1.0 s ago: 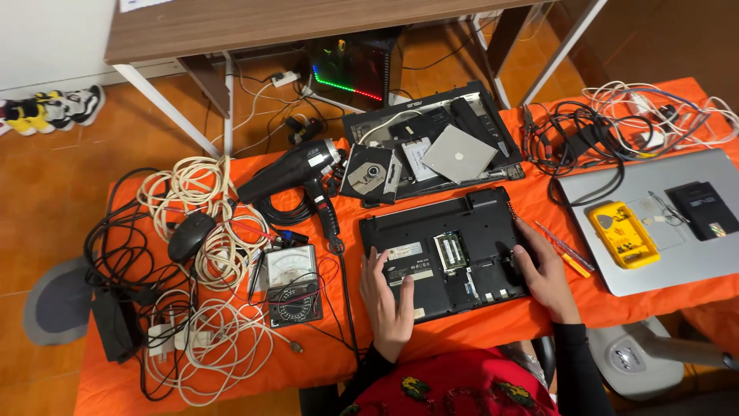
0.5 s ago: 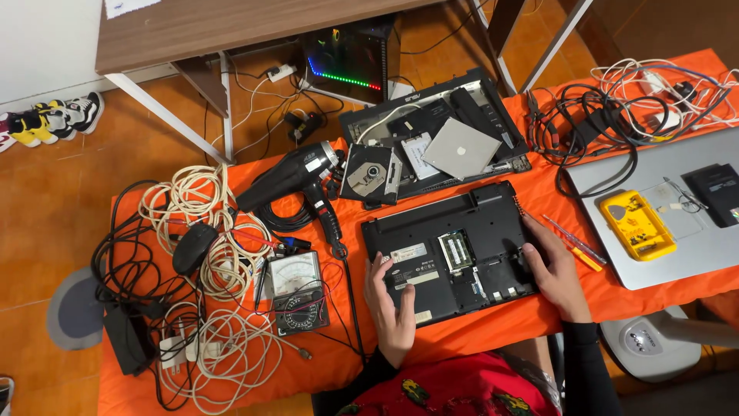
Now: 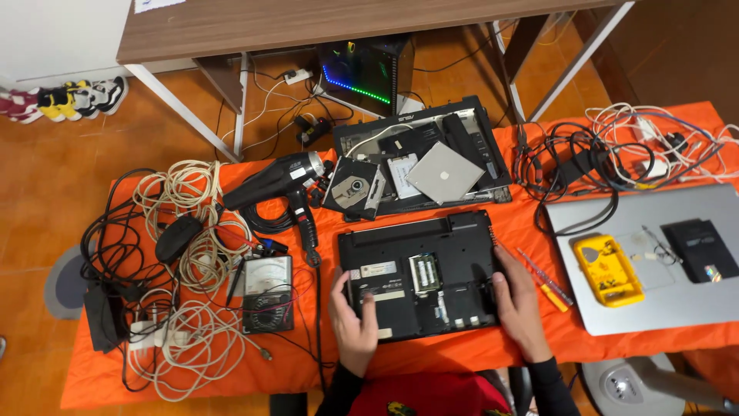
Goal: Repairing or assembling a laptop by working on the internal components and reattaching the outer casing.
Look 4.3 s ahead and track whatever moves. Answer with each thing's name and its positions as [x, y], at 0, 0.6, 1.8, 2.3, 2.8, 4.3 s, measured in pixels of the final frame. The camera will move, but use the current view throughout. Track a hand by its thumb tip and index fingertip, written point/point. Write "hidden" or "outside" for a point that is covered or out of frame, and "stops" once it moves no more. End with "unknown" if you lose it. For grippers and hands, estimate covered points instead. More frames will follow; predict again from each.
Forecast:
left hand: [367, 296]/[349, 275] [367, 293]/[340, 277] [375, 285]/[352, 264] [378, 283]/[351, 261] [380, 283]/[348, 262] [381, 279]/[351, 254]

